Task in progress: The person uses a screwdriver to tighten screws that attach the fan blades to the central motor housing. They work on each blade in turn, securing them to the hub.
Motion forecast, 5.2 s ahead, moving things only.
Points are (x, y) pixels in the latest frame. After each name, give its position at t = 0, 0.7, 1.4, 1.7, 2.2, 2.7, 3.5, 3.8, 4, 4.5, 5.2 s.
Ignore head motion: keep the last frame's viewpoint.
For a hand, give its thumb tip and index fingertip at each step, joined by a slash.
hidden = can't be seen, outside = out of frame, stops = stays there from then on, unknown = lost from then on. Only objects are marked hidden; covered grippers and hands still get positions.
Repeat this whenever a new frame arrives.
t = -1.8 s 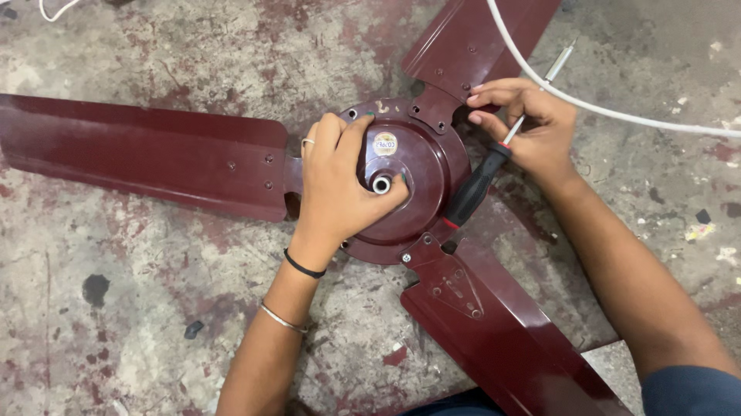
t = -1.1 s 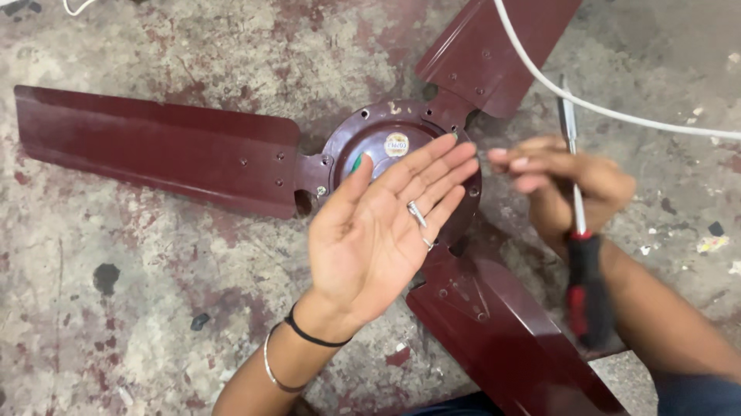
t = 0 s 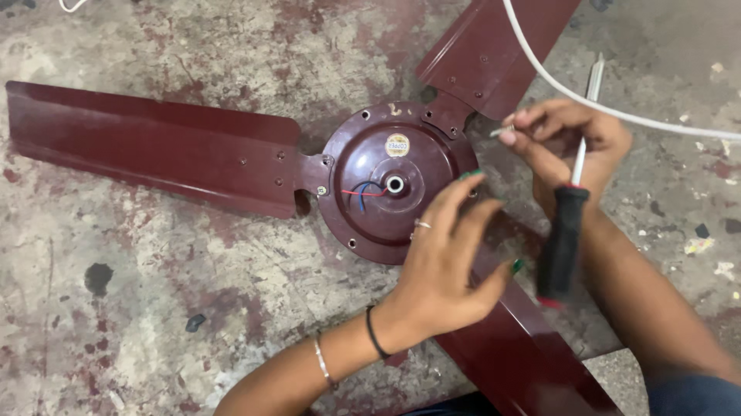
screwdriver with black and red handle: (572, 196) (509, 188) (509, 183) (501, 177) (587, 130) (612, 67) (587, 106) (586, 97) (580, 105) (565, 69) (528, 92)
small silver screw: (500, 132) (459, 128) (461, 129) (461, 125) stops
left hand: (504, 269)/(494, 206) (502, 266)/(488, 241) stops
right hand: (507, 138)/(535, 139) (483, 138)/(472, 126) (493, 142)/(467, 120) (471, 141)/(475, 120) (512, 117)/(488, 111) (506, 97)/(506, 86) (500, 132)/(500, 111) (498, 125)/(501, 105) (495, 129)/(499, 111) (486, 117)/(492, 99) (471, 124)/(475, 108)

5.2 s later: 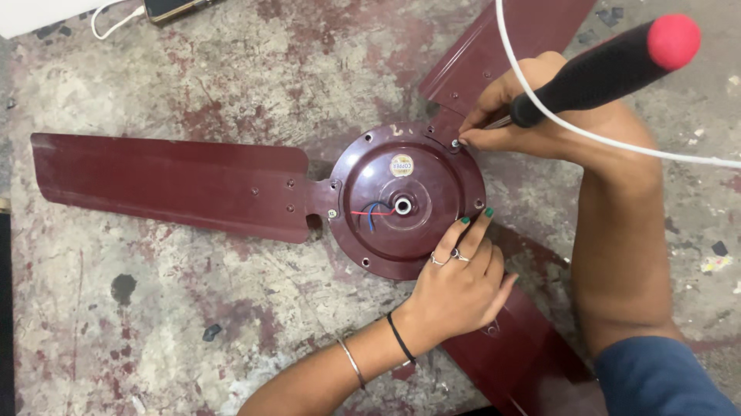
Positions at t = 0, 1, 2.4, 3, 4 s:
screwdriver with black and red handle: (530, 109) (503, 115) (484, 161) (510, 160) (519, 106)
left hand: (511, 279)/(490, 252) (567, 195)/(524, 70) (513, 160)/(522, 100) (532, 178)/(439, 36) (531, 166)/(523, 76)
right hand: (472, 140)/(477, 123) (452, 140)/(451, 109) (584, 321)/(575, 236) (546, 224)/(507, 157) (551, 149)/(584, 99)

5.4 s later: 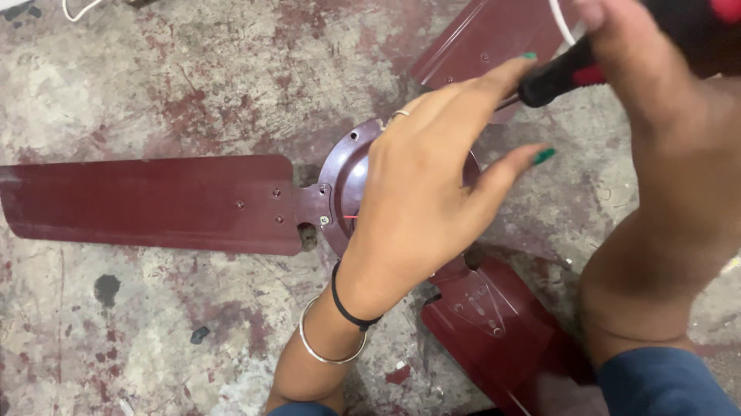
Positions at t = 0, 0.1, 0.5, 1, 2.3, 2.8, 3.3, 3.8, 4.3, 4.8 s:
screwdriver with black and red handle: (540, 88) (534, 95) (520, 119) (543, 126) (500, 97) (519, 103) (539, 103) (550, 88) (560, 74) (505, 107)
left hand: (537, 151)/(520, 73) (529, 149)/(510, 73) (515, 155)/(516, 85) (523, 157)/(527, 108) (503, 158)/(452, 92) (505, 243)/(485, 189) stops
right hand: (626, 88)/(617, 25) (614, 93)/(605, 39) (563, 145)/(577, 81) (534, 163)/(577, 88) (552, 97)/(556, 48) (574, 130)/(571, 104) (602, 113)/(638, 83) unknown

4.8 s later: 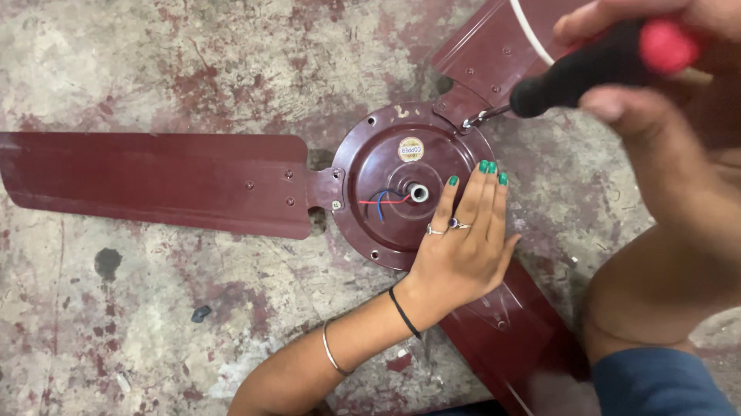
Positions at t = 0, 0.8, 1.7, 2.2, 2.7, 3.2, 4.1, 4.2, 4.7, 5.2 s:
screwdriver with black and red handle: (531, 97) (543, 81) (509, 102) (524, 79) (562, 80) (553, 84) (539, 81) (542, 79) (539, 88) (537, 116)
right hand: (572, 75)/(574, 23) (593, 103)/(601, 64) (559, 103)/(567, 57) (606, 47)/(584, 47) (625, 65)/(613, 53) (626, 71)/(617, 46) (615, 95)/(586, 53) (616, 89)/(582, 48) (608, 110)/(596, 74) (546, 134)/(557, 25)

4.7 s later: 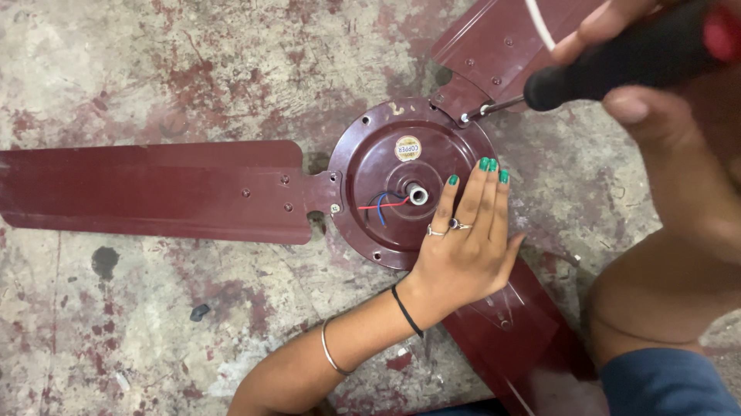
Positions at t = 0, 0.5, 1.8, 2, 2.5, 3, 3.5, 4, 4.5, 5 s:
screwdriver with black and red handle: (545, 89) (545, 122) (547, 75) (543, 96) (536, 92) (550, 115) (540, 112) (560, 97) (574, 56) (466, 49)
right hand: (619, 113)/(605, 74) (554, 140)/(570, 25) (577, 91)/(673, 21) (584, 104)/(660, 40) (523, 141)/(579, 63) (525, 108)/(563, 103) (678, 154)/(655, 132) (708, 119)/(690, 98) (573, 104)/(563, 74) (415, 63)/(438, 58)

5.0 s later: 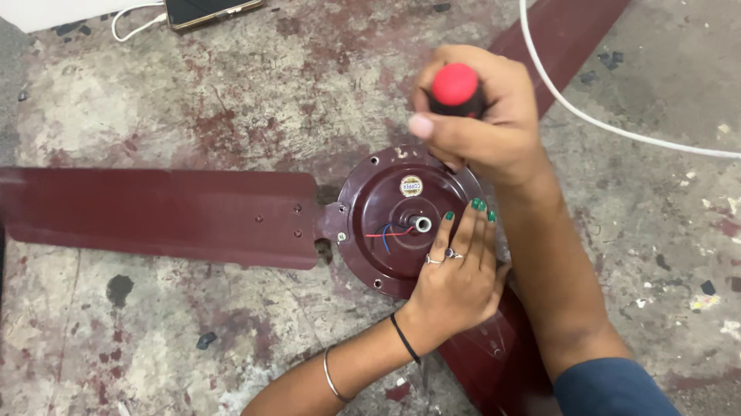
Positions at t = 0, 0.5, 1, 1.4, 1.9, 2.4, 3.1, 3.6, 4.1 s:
screwdriver with black and red handle: (456, 109) (493, 116) (518, 140) (506, 175) (546, 177) (516, 144) (535, 137) (534, 137) (528, 127)
left hand: (503, 271)/(485, 222) (503, 268)/(487, 220) (502, 268)/(486, 219) (502, 269)/(483, 220) (502, 267)/(486, 217) (512, 209)/(486, 115) (526, 169)/(521, 109) (529, 171)/(528, 115) (527, 167)/(520, 103)
right hand: (418, 117)/(435, 115) (474, 59)/(492, 52) (541, 109)/(541, 71) (497, 201)/(506, 189) (555, 220)/(557, 207) (495, 160)/(518, 130) (515, 161)/(541, 101) (531, 163)/(548, 113) (513, 143)/(539, 91)

